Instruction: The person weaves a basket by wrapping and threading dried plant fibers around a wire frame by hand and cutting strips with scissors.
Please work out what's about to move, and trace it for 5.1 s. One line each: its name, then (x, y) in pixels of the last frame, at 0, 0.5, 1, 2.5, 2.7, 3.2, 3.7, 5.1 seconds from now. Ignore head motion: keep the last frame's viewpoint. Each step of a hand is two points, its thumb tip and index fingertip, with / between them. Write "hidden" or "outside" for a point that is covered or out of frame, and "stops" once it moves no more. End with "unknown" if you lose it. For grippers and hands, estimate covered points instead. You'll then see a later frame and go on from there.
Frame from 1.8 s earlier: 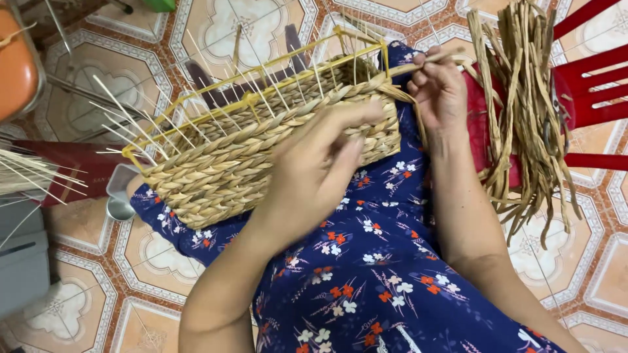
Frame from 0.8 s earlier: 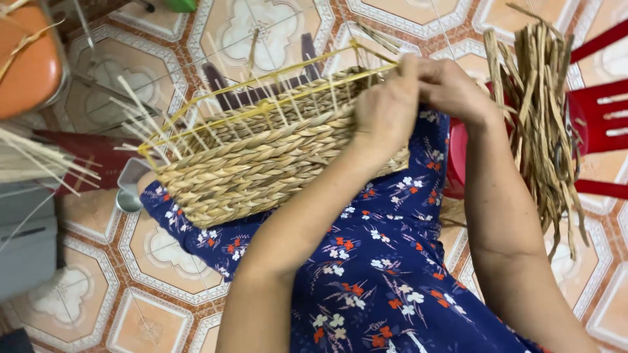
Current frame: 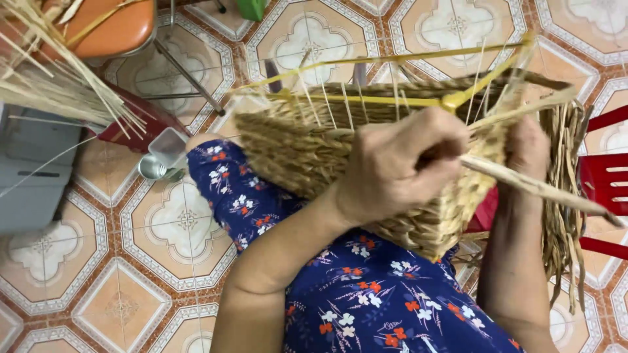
woven basket with yellow wire frame: (383, 147) (375, 137) (360, 132) (371, 123) (370, 126) (367, 128) (365, 127) (358, 128)
dried plant fiber strip: (535, 186) (403, 170) (422, 200) (447, 188) (445, 190) (434, 183) (453, 196) (342, 178)
left hand: (457, 140)/(454, 138) (290, 155)/(293, 140) (281, 158)/(282, 145) (304, 140)/(311, 134) (306, 146)/(311, 137) (306, 153)/(310, 148) (321, 152)/(318, 146) (265, 157)/(256, 150)
right hand: (524, 124)/(507, 123) (441, 174)/(471, 150) (476, 176)/(481, 161) (344, 180)/(339, 169) (346, 187)/(333, 182) (332, 164)/(325, 146) (358, 164)/(360, 151) (396, 192)/(400, 190)

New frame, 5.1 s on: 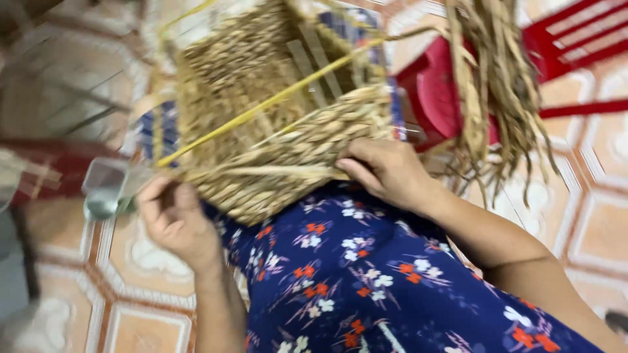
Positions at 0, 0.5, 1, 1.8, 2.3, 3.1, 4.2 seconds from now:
woven basket with yellow wire frame: (275, 113) (285, 109) (285, 108) (282, 107) (265, 119) (262, 112) (251, 110)
dried plant fiber strip: hidden hidden hidden (536, 37) (436, 166) (266, 167) (340, 125)
dried plant fiber strip: (280, 172) (321, 172) (321, 170) (316, 172) (297, 176) (256, 157) hidden
left hand: (189, 183)/(175, 179) (187, 176)/(186, 187) (187, 178)/(186, 185) (186, 183)/(182, 186) (267, 238)/(231, 212) (233, 166)/(214, 150) (228, 170)/(218, 164)
right hand: (340, 164)/(344, 160) (500, 81)/(508, 76) (504, 95)/(510, 97) (540, 63)/(536, 57) (528, 128)/(522, 116) (288, 163)/(277, 153) (242, 160)/(241, 150)

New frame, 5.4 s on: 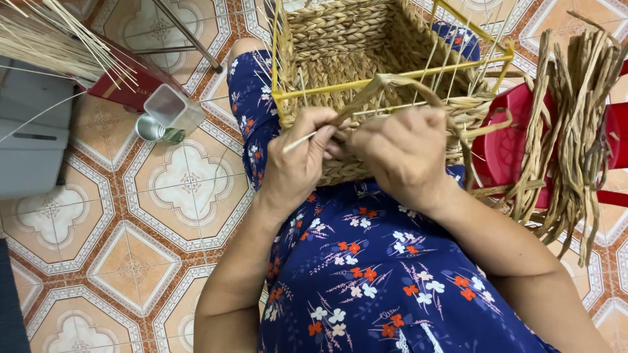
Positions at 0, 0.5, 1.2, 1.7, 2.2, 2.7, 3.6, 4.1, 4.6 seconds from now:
dried plant fiber strip: (392, 81) (398, 119) (380, 128) (492, 129) (437, 128) (379, 117) (466, 164) (483, 204) (436, 206)
dried plant fiber strip: hidden (407, 172) hidden hidden hidden hidden (408, 138) (431, 154) (476, 198)
left hand: (334, 127)/(333, 117) (365, 133)/(369, 115) (351, 128)/(356, 117) (358, 127)/(356, 117) (375, 124)/(376, 118) (359, 120)/(361, 106) (368, 139)/(371, 119) (365, 146)/(381, 135) (371, 155)/(379, 147)
right hand: (352, 140)/(355, 136) (410, 121)/(428, 112) (388, 138)/(385, 127) (395, 120)/(389, 99) (392, 151)/(389, 144) (395, 125)/(397, 121) (494, 198)/(479, 165) (516, 193)/(496, 169) (469, 198)/(464, 180)

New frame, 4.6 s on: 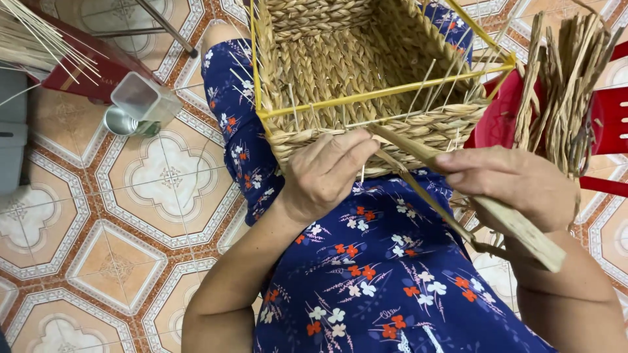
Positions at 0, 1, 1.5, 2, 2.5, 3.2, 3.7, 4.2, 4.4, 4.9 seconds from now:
woven basket with yellow wire frame: (365, 88) (367, 89) (365, 87) (360, 86) (368, 76) (374, 83) (377, 78) (381, 84) (384, 85) (391, 86)
dried plant fiber strip: (432, 201) (433, 210) (441, 201) (434, 191) (370, 46) (380, 73) (403, 95) (421, 101) (436, 101) (456, 98)
dried plant fiber strip: (471, 191) (479, 181) (452, 145) (447, 136) (442, 126) (448, 135) (515, 177) stops
left hand: (364, 149)/(373, 140) (361, 155)/(375, 143) (362, 151)/(373, 140) (372, 152)/(374, 139) (362, 149)/(372, 134) (368, 148)/(374, 128) (367, 127)/(370, 97) (397, 125)/(417, 99) (421, 115)/(430, 97) (451, 123)/(457, 104)
right hand: (466, 193)/(461, 174) (436, 157)/(428, 144) (497, 78)/(445, 58) (380, 137)/(370, 139) (372, 86)/(371, 76) (369, 95)/(369, 93) (419, 88)/(415, 87) (444, 93)/(419, 95) (465, 87)/(426, 101) (437, 85)/(425, 98)

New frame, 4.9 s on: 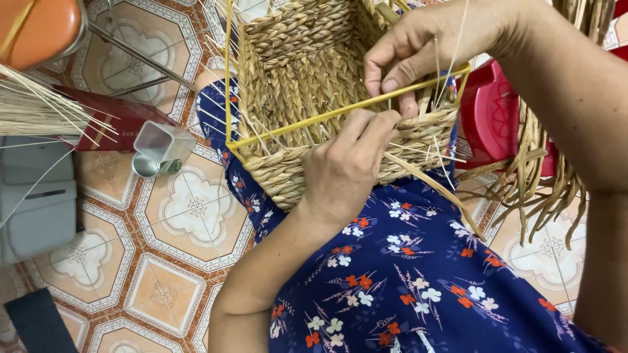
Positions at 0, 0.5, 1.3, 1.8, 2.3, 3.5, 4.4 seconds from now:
woven basket with yellow wire frame: (337, 106) (328, 107) (323, 104) (324, 102) (294, 99) (317, 109) (319, 108)
dried plant fiber strip: (404, 103) (386, 97) (347, 136) (172, 187) hidden (466, 206) (402, 113)
dried plant fiber strip: (437, 186) (437, 186) (437, 186) (437, 186) hidden hidden (392, 142)
left hand: (397, 132)/(396, 114) (369, 146)/(376, 141) (313, 164)/(315, 159) (126, 167)/(171, 152) (481, 141)/(499, 16) (332, 142)/(335, 133) (348, 135)/(355, 123)
right hand: (382, 95)/(377, 108) (359, 35)/(348, 43) (363, 31)/(357, 37) outside (452, 91)/(430, 74) (357, 133)/(354, 115) (433, 122)/(438, 113)

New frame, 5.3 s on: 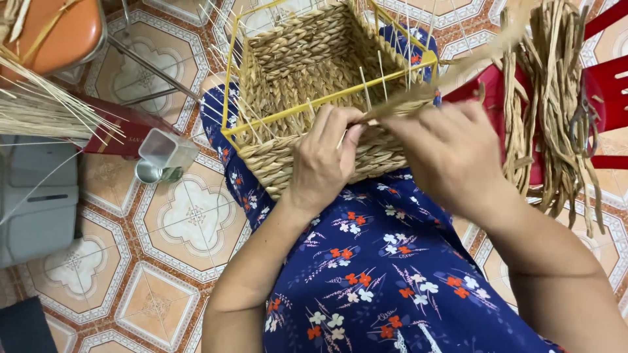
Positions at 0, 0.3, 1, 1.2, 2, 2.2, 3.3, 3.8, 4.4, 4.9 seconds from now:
dried plant fiber strip: (451, 76) (411, 92) (402, 106) (411, 105) (495, 73) (476, 116) (419, 101) (509, 49) (520, 70) (439, 96)
dried plant fiber strip: hidden hidden (401, 128) (400, 126) (423, 108) (420, 111) (405, 125) (429, 107) (432, 112) (435, 116)
left hand: (359, 124)/(355, 116) (358, 129)/(360, 116) (368, 115)/(377, 106) (350, 132)/(344, 122) (384, 113)/(381, 105) (375, 123)/(380, 110) (370, 132)/(365, 115) (396, 107)/(390, 104) (397, 99)/(394, 93) (414, 102)/(419, 94)
right hand: (406, 137)/(389, 118) (380, 117)/(380, 111) (413, 108)/(434, 101) (432, 103)/(455, 103) (452, 130)/(453, 130) (401, 110)/(396, 91) (447, 92)/(451, 87) (451, 116)/(452, 112) (417, 118)/(412, 111) (447, 97)/(461, 94)

